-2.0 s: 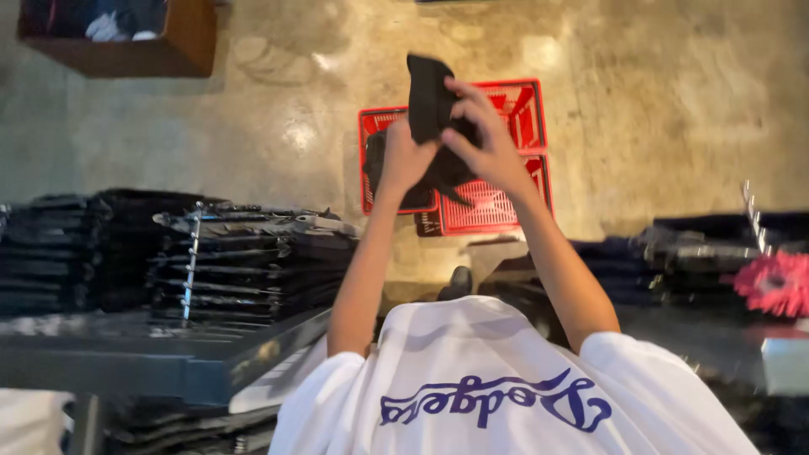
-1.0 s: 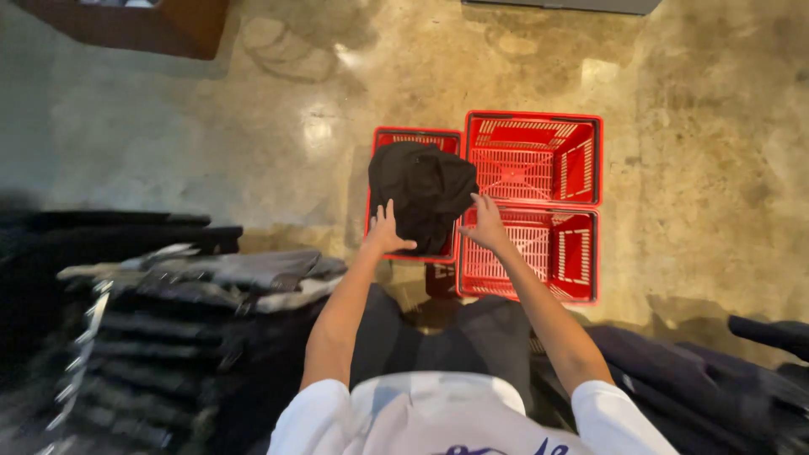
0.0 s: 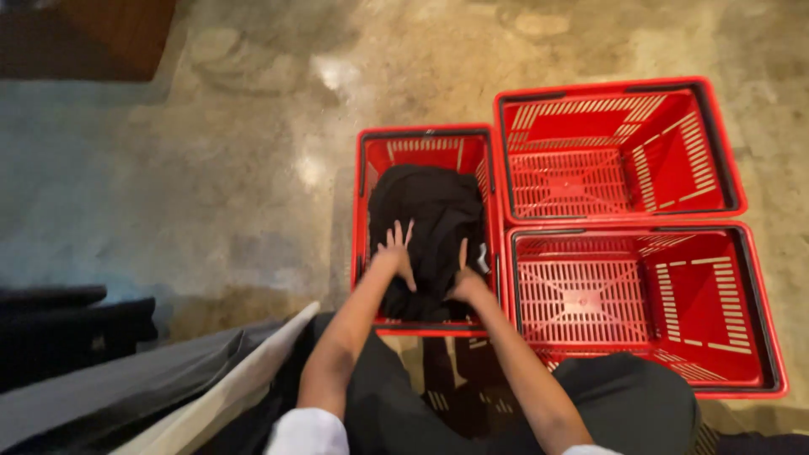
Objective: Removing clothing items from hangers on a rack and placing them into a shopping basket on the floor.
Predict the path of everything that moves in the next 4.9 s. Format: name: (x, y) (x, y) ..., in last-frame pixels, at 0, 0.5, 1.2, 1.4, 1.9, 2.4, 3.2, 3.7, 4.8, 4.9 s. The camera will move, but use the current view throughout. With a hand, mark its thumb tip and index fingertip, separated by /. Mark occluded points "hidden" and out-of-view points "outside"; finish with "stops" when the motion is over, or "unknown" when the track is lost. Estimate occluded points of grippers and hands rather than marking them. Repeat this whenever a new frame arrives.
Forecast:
black shirt: (427, 238) (416, 283) hidden hidden hidden hidden hidden hidden hidden hidden
left hand: (408, 292)/(402, 223) (437, 301)/(413, 229) (478, 367)/(431, 318) outside/(554, 385) unknown
right hand: (446, 301)/(454, 278) (429, 241)/(443, 207) (489, 344)/(518, 309) outside/(636, 443) unknown

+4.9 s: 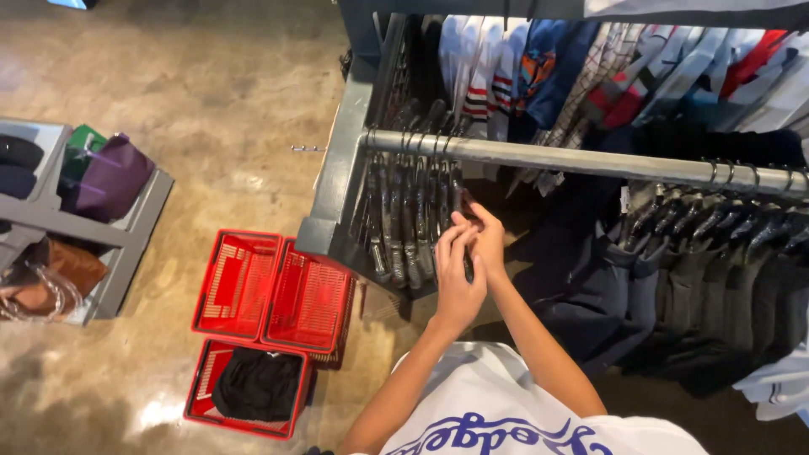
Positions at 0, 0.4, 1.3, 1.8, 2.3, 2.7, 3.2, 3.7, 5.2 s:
navy shirt with white tag: (588, 291) (588, 291) (576, 247) (575, 244) (616, 257) (596, 249) (556, 332) (407, 449) outside
black plastic hanger: (458, 193) (436, 198) stops
black plastic hanger: hidden hidden (623, 169) (623, 169) (623, 169) (603, 205) (623, 205) stops
left hand: (477, 255)/(468, 227) (533, 230)/(539, 215) (566, 201)/(563, 198) (547, 195)/(548, 192) (648, 259)/(652, 211) (639, 301)/(654, 296) (561, 354)/(528, 291) (350, 445)/(345, 426) outside
right hand: (454, 216)/(457, 200) (549, 236)/(573, 225) (608, 225)/(611, 218) (623, 231)/(636, 222) (640, 264)/(642, 259) (627, 282)/(623, 281) (566, 305)/(555, 300) (426, 407)/(422, 419) outside/(21, 449)

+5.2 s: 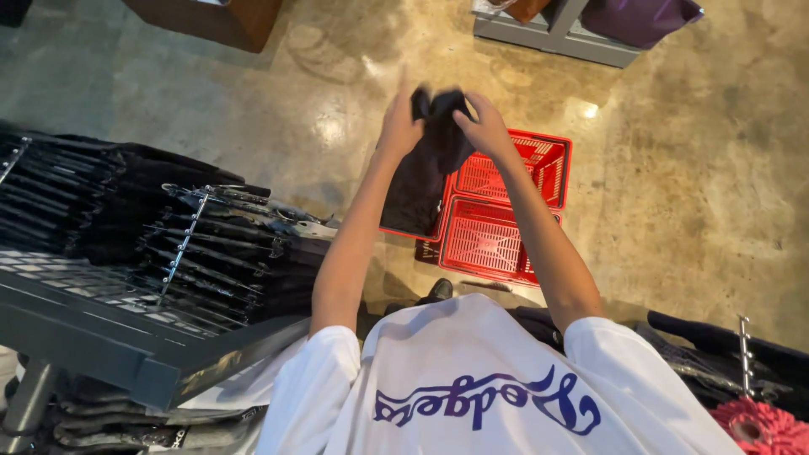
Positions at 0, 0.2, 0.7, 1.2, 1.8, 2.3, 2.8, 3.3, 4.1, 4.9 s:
navy shirt with white tag: (423, 164) (425, 178) (425, 178) (438, 163) (427, 161) (503, 214) stops
left hand: (422, 121)/(401, 69) (402, 133)/(375, 101) (416, 195)/(397, 175) (431, 195)/(419, 158) (430, 194)/(428, 167) (460, 259)/(473, 211) (457, 437)/(530, 446) outside outside outside
right hand: (455, 112)/(464, 90) (470, 133)/(475, 119) (465, 196)/(481, 187) (424, 176)/(441, 156) (432, 189)/(445, 178) (474, 261)/(475, 255) (474, 431)/(497, 421) outside outside outside

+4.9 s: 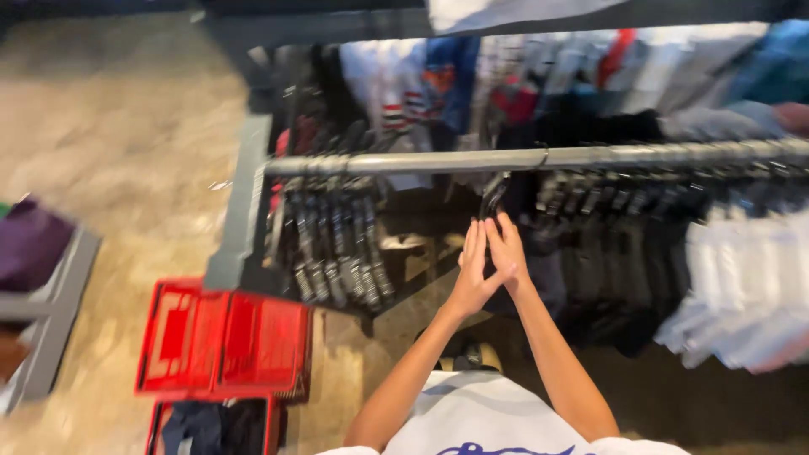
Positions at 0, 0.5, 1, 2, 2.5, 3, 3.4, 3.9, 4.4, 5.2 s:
navy shirt with white tag: (537, 272) (537, 272) (544, 251) (529, 245) (590, 267) (606, 283) (600, 323) outside outside outside
black plastic hanger: (490, 202) (427, 235) (388, 223) stops
black plastic hanger: hidden hidden (548, 185) (548, 185) (548, 185) (549, 206) (567, 213) stops
left hand: (507, 267)/(480, 225) (451, 274)/(418, 236) (514, 210)/(510, 209) (532, 216)/(517, 192) (572, 282)/(564, 245) (582, 297)/(601, 284) (570, 335)/(584, 319) (465, 341)/(473, 329) outside outside
right hand: (486, 221)/(487, 217) (421, 245)/(425, 220) (498, 250)/(510, 241) (555, 239)/(563, 236) (573, 261)/(581, 262) (579, 280)/(568, 264) (568, 296)/(559, 290) (518, 375)/(507, 368) outside outside

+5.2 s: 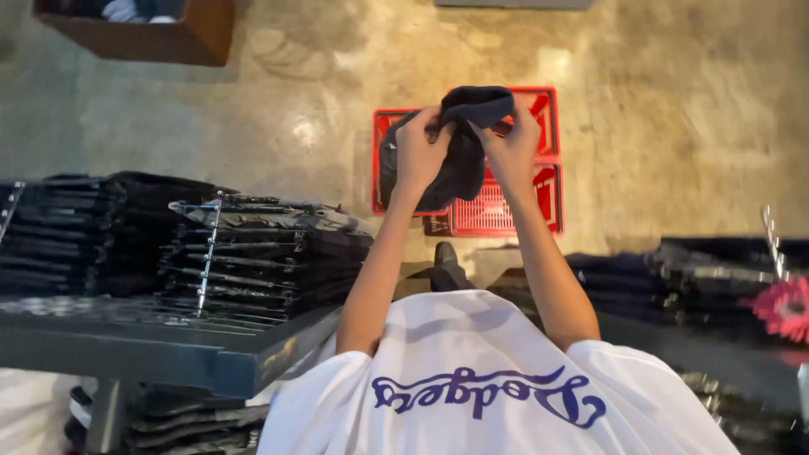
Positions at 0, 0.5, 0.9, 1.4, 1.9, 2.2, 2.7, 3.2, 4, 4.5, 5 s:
navy shirt with white tag: (458, 145) (391, 116) (689, 353) stops
left hand: (453, 122)/(446, 109) (379, 92)/(368, 72) (414, 159)/(416, 148) (540, 238)/(551, 230) outside outside outside outside outside outside outside
right hand: (469, 112)/(482, 94) (416, 111)/(437, 107) (437, 164)/(444, 163) (546, 243)/(549, 233) outside outside outside outside outside outside outside

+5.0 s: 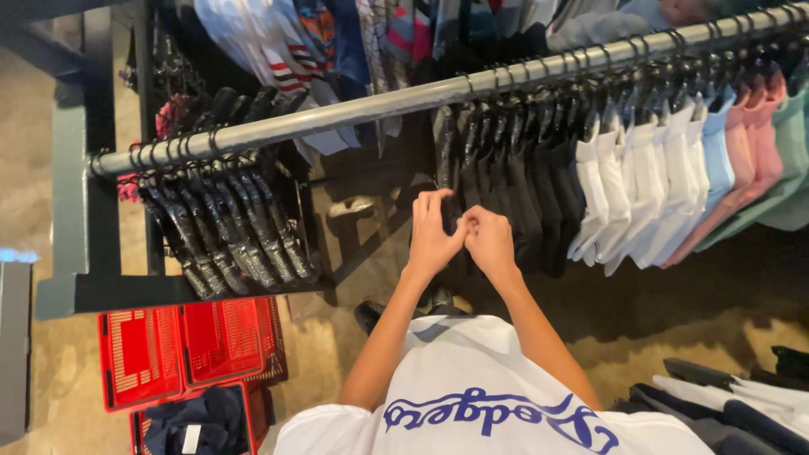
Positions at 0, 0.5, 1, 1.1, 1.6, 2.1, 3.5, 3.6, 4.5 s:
black shirt: (458, 215) (437, 216) (446, 255) (439, 267) (366, 393) outside outside outside outside
black plastic hanger: (445, 152) (439, 171) (487, 171) (487, 171) (487, 171) hidden hidden hidden hidden
left hand: (462, 221)/(447, 190) (449, 270)/(456, 242) (412, 254)/(413, 217) (408, 264)/(421, 220) (335, 408)/(327, 393) outside outside outside outside
right hand: (469, 218)/(467, 216) (446, 246)/(442, 233) (459, 259)/(446, 254) (457, 264)/(452, 262) (373, 389)/(363, 403) outside outside outside outside

